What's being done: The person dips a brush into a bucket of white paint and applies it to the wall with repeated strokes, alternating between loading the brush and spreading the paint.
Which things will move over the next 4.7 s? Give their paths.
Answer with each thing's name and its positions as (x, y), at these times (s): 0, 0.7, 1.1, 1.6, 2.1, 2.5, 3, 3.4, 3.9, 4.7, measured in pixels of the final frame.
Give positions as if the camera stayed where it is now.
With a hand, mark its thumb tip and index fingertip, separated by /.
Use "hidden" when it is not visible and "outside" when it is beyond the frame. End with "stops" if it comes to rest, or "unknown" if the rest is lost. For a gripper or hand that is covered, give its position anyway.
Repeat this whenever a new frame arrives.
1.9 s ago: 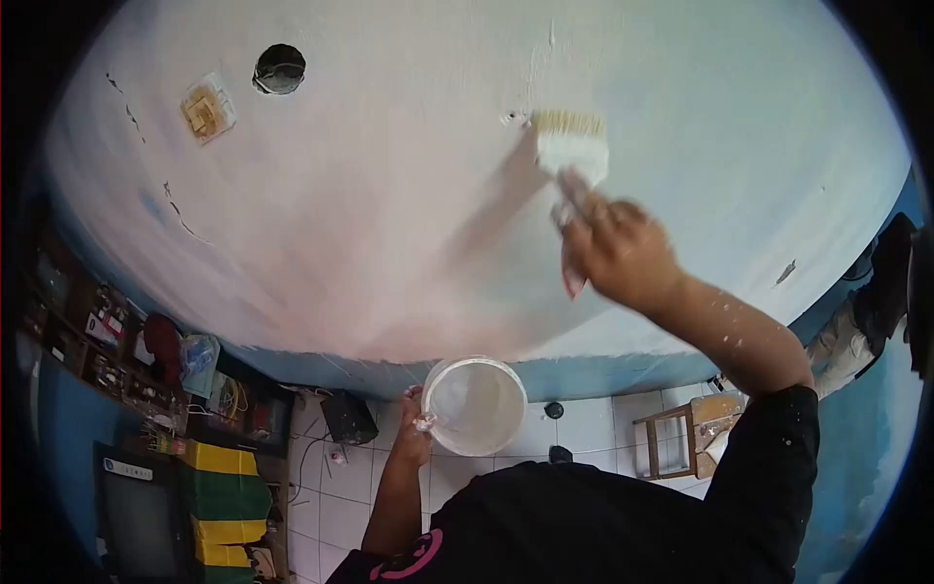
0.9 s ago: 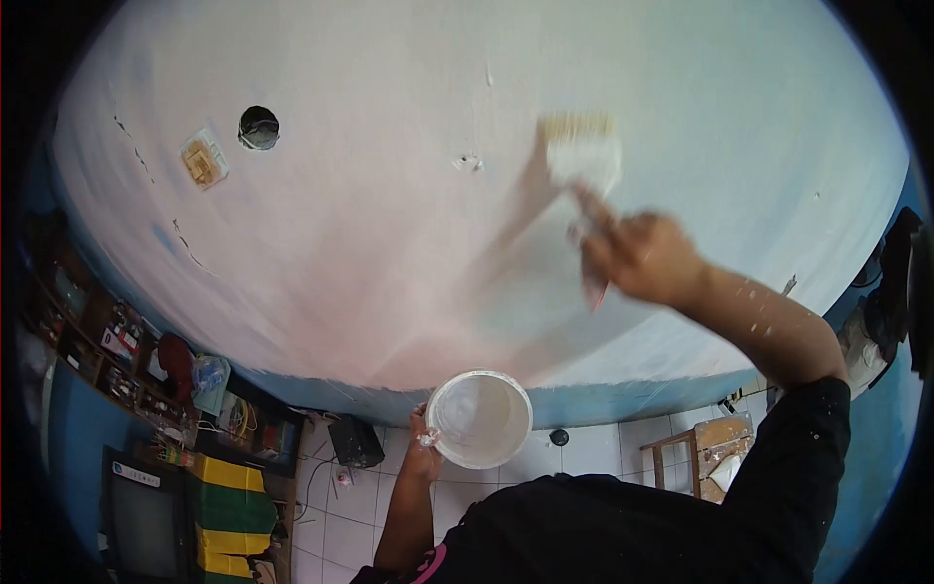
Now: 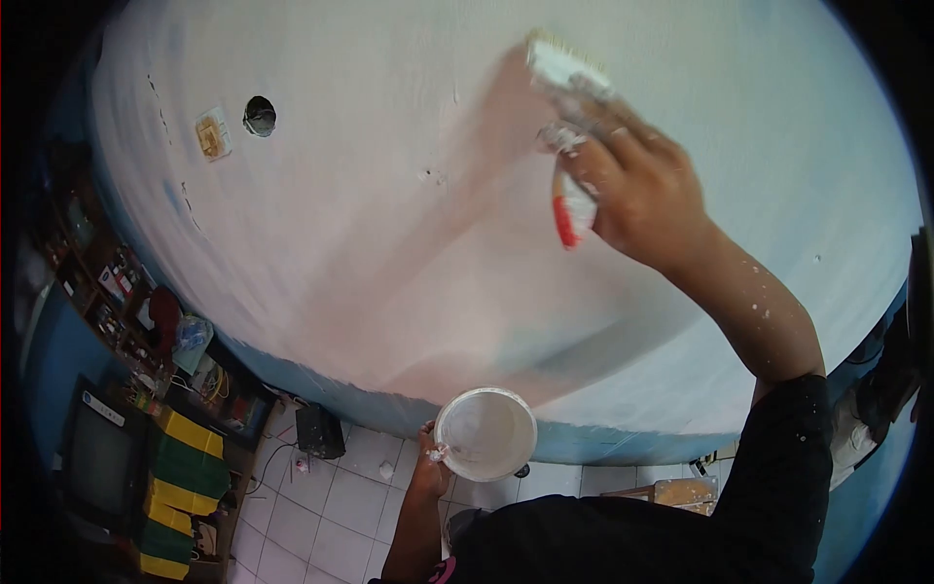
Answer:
wide paintbrush with red-tipped handle: (572, 92) (513, 131) (513, 206) (561, 302) (673, 236) (675, 252) (660, 258) (627, 344) (608, 388) (733, 337)
white plastic paint bucket: (485, 434) (464, 455) (452, 468) (466, 483) (530, 469) (562, 464) (556, 484) (535, 499) (521, 512) (557, 500)
left hand: (425, 428)/(440, 423) (420, 460)/(419, 438) (408, 474)/(409, 452) (424, 489)/(421, 470) (493, 487)/(479, 467) (539, 493)/(514, 469) (539, 511)/(505, 493) (509, 521)/(481, 499) (493, 532)/(472, 512) (533, 516)/(510, 496)
right hand: (569, 176)/(551, 141) (513, 216)/(498, 193) (539, 271)/(508, 247) (563, 350)/(555, 336) (663, 285)/(660, 272) (673, 297)/(668, 285) (655, 316)/(651, 305) (634, 379)/(629, 370) (608, 418)/(609, 416) (718, 363)/(721, 362)

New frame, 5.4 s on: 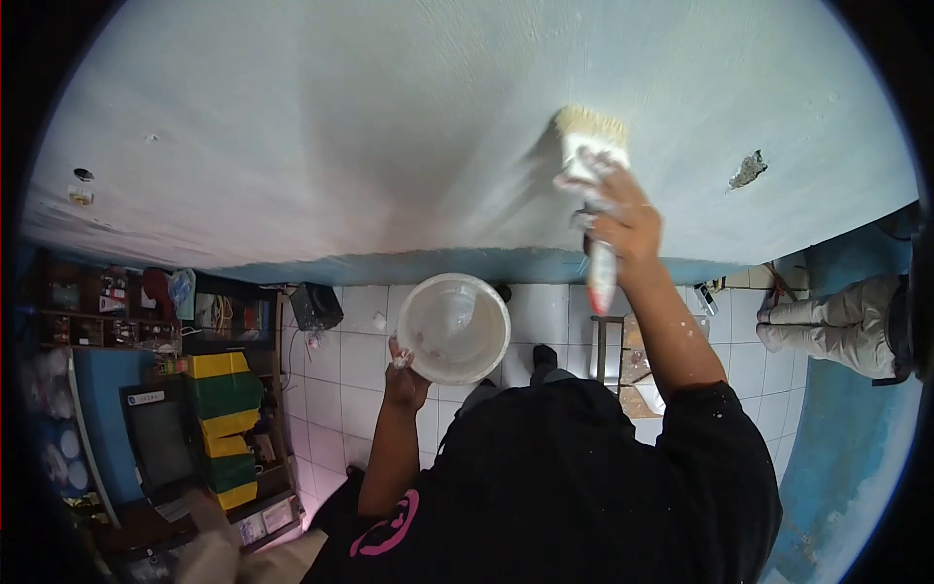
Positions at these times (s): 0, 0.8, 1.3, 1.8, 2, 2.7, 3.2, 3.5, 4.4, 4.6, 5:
wide paintbrush with red-tipped handle: (594, 166) (569, 284) (546, 272) (540, 256) (539, 260) (559, 259) (555, 275) (564, 261) (583, 260) (636, 251) (631, 239)
white plastic paint bucket: (454, 328) (441, 319) (404, 314) (388, 310) (389, 312) (401, 322) (414, 328) (417, 326) (420, 330) (445, 319) (502, 318)
left hand: (411, 352)/(408, 327) (396, 332)/(405, 314) (362, 315)/(371, 297) (348, 308)/(362, 283) (348, 309)/(361, 285) (359, 320)/(373, 297) (374, 324)/(387, 299) (377, 323)/(389, 297) (377, 323)/(391, 303) (404, 319)/(416, 302) (460, 322)/(462, 300)
right hand: (576, 223)/(588, 226) (586, 272)/(579, 269) (554, 282)/(558, 277) (539, 273)/(546, 272) (537, 273)/(546, 273) (555, 274)/(562, 273) (556, 279)/(561, 277) (569, 273)/(575, 271) (594, 259)/(590, 255) (648, 283)/(648, 270) (639, 242)/(632, 236)

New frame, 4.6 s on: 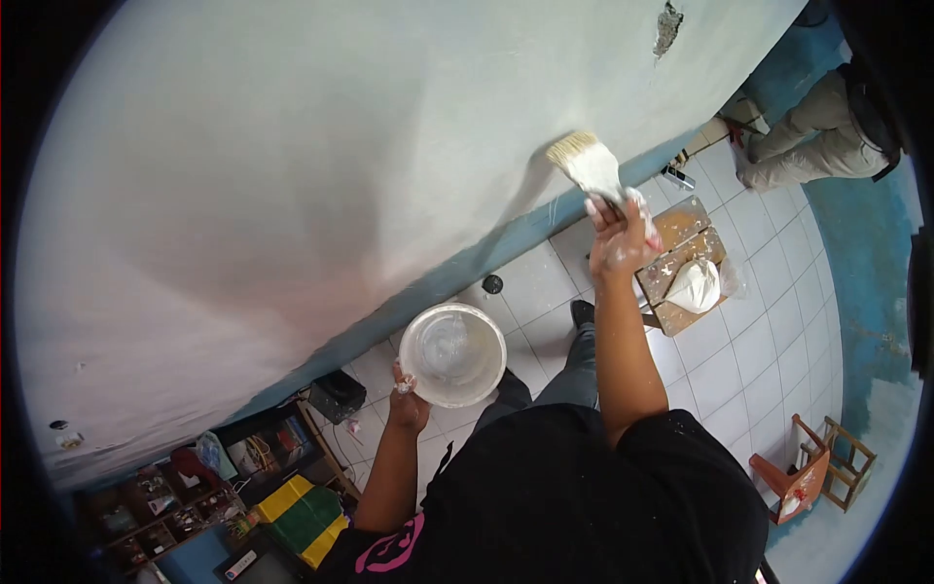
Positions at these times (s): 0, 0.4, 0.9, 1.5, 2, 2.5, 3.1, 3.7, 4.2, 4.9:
wide paintbrush with red-tipped handle: (601, 177) (587, 167) (673, 135) (390, 14) hidden hidden (50, 299) (147, 351) (137, 439) (307, 454)
white plastic paint bucket: (452, 355) (507, 322) (531, 287) (446, 299) (373, 348) (339, 356) (334, 381) (293, 394) (269, 428) (274, 437)
left hand: (413, 381)/(415, 355) (468, 353)/(456, 328) (491, 327)/(489, 295) (409, 386)/(426, 300) (358, 428)/(362, 348) (330, 431)/(336, 356) (332, 444)/(330, 387) (301, 445)/(293, 415) (278, 470)/(267, 443) (289, 469)/(259, 443)
right hand: (632, 203)/(624, 189) (596, 165)/(585, 163) (707, 160)/(703, 140) (483, 40)/(389, 65) unknown

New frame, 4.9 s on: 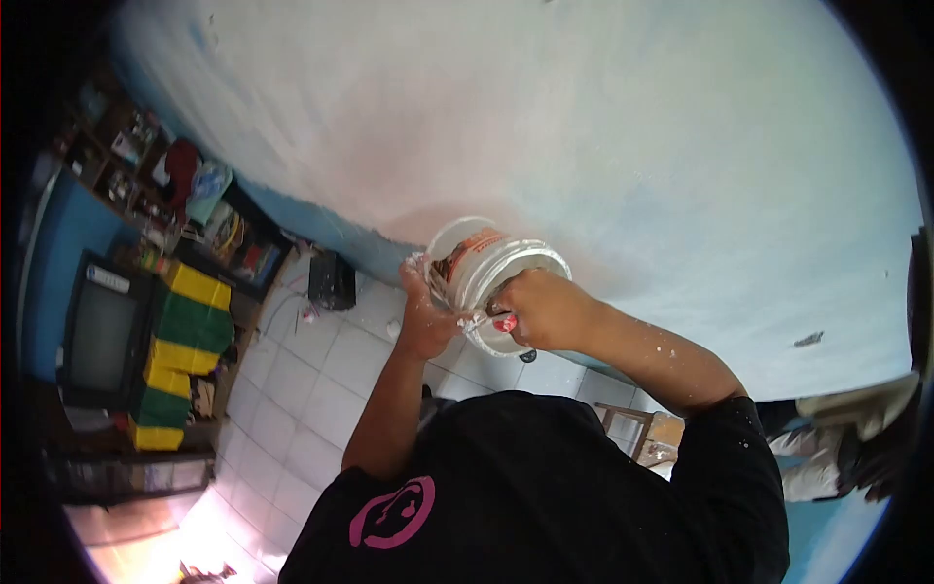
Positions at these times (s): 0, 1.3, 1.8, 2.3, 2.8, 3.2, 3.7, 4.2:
wide paintbrush with red-tipped handle: (504, 320) (452, 335) (553, 318) (564, 247) (378, 288) (382, 312) (386, 293) (469, 266)
white plastic paint bucket: (489, 274) (482, 305) (488, 297) (421, 295) (384, 272) (385, 272) (388, 284) (413, 259)
left hand: (480, 311)/(427, 253) (438, 307)/(436, 246) (457, 292)/(430, 253) (381, 293)/(367, 262) (347, 270)/(344, 226) (357, 280)/(350, 226) (354, 278)/(352, 234) (377, 254)/(365, 212)
right hand: (519, 328)/(501, 313) (465, 353)/(453, 339) (566, 355)/(557, 330) (590, 265)/(582, 245) (382, 312)/(368, 296) (393, 304)/(391, 297) (391, 315)/(391, 306) (488, 276)/(496, 271)

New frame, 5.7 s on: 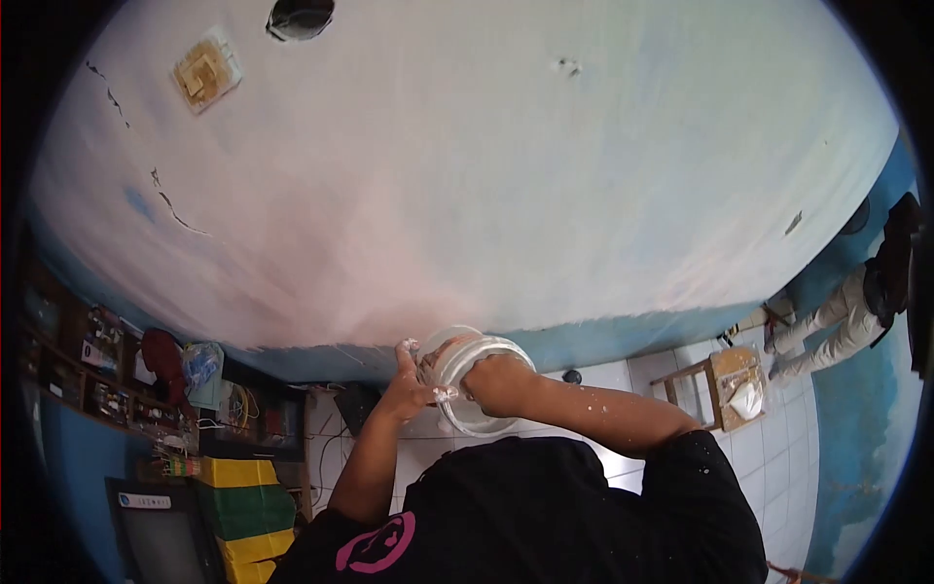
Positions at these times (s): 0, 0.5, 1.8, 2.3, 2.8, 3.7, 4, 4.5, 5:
wide paintbrush with red-tipped handle: (466, 390) (674, 238) (647, 209) (639, 208) (651, 202) (650, 147) (633, 222) (742, 221) (846, 159)
white plastic paint bucket: (476, 375) (500, 383) (472, 393) (479, 390) (526, 392) (549, 431) (556, 427) (621, 358) (710, 314)
left hand: (446, 385)/(415, 339) (469, 397)/(438, 388) (431, 396)/(415, 375) (439, 399)/(424, 374) (490, 408)/(466, 388) (523, 463)/(500, 448) (524, 458)/(500, 443) (609, 391)/(578, 385) (706, 337)/(672, 325)
right hand: (478, 398)/(482, 393) (697, 267)/(696, 264) (651, 227)/(653, 225) (642, 228)/(637, 225) (658, 225)/(661, 202) (659, 209)/(642, 197) (635, 270)/(626, 259) (756, 247)/(745, 238) (851, 184)/(847, 180)

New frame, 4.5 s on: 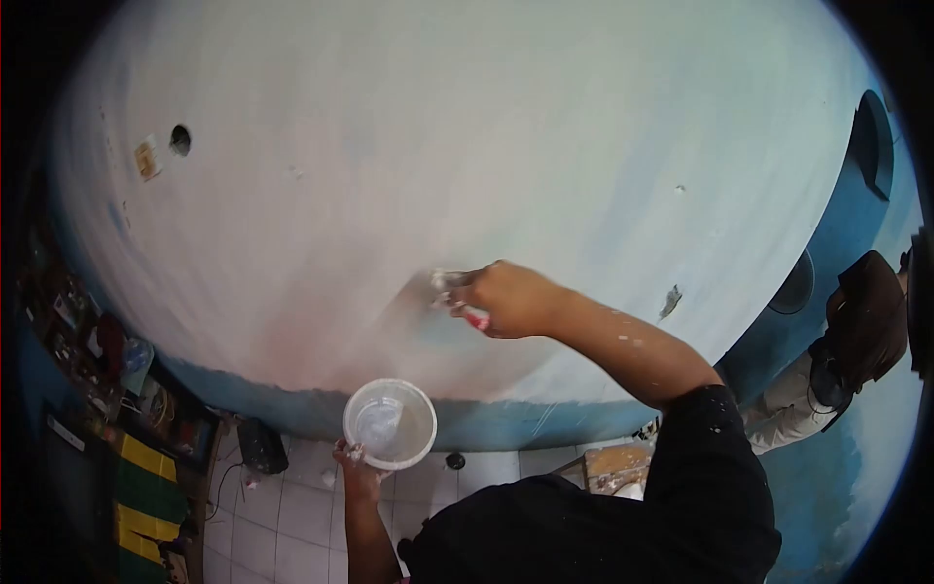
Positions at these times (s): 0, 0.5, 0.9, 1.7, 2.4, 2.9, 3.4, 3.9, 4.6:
wide paintbrush with red-tipped handle: (454, 289) (664, 186) (678, 199) (677, 157) (465, 442) (399, 446) (385, 431) (379, 437) (476, 451)
white plastic paint bucket: (390, 423) (494, 398) (513, 392) (520, 373) (458, 404) (402, 428) (393, 433) (397, 440) (486, 426)
left hand: (359, 446)/(347, 437) (464, 418)/(439, 402) (484, 412)/(456, 393) (494, 403)/(453, 376) (426, 433)/(384, 393) (374, 452)/(337, 422) (360, 456)/(329, 423) (359, 467)/(348, 402) (473, 449)/(448, 385)
right hand: (480, 318)/(459, 307) (680, 220)/(668, 216) (688, 217)/(684, 209) (684, 189)/(677, 187) (472, 443)/(457, 437) (422, 457)/(407, 446) (398, 440)/(388, 431) (393, 446)/(382, 436) (487, 453)/(466, 439)

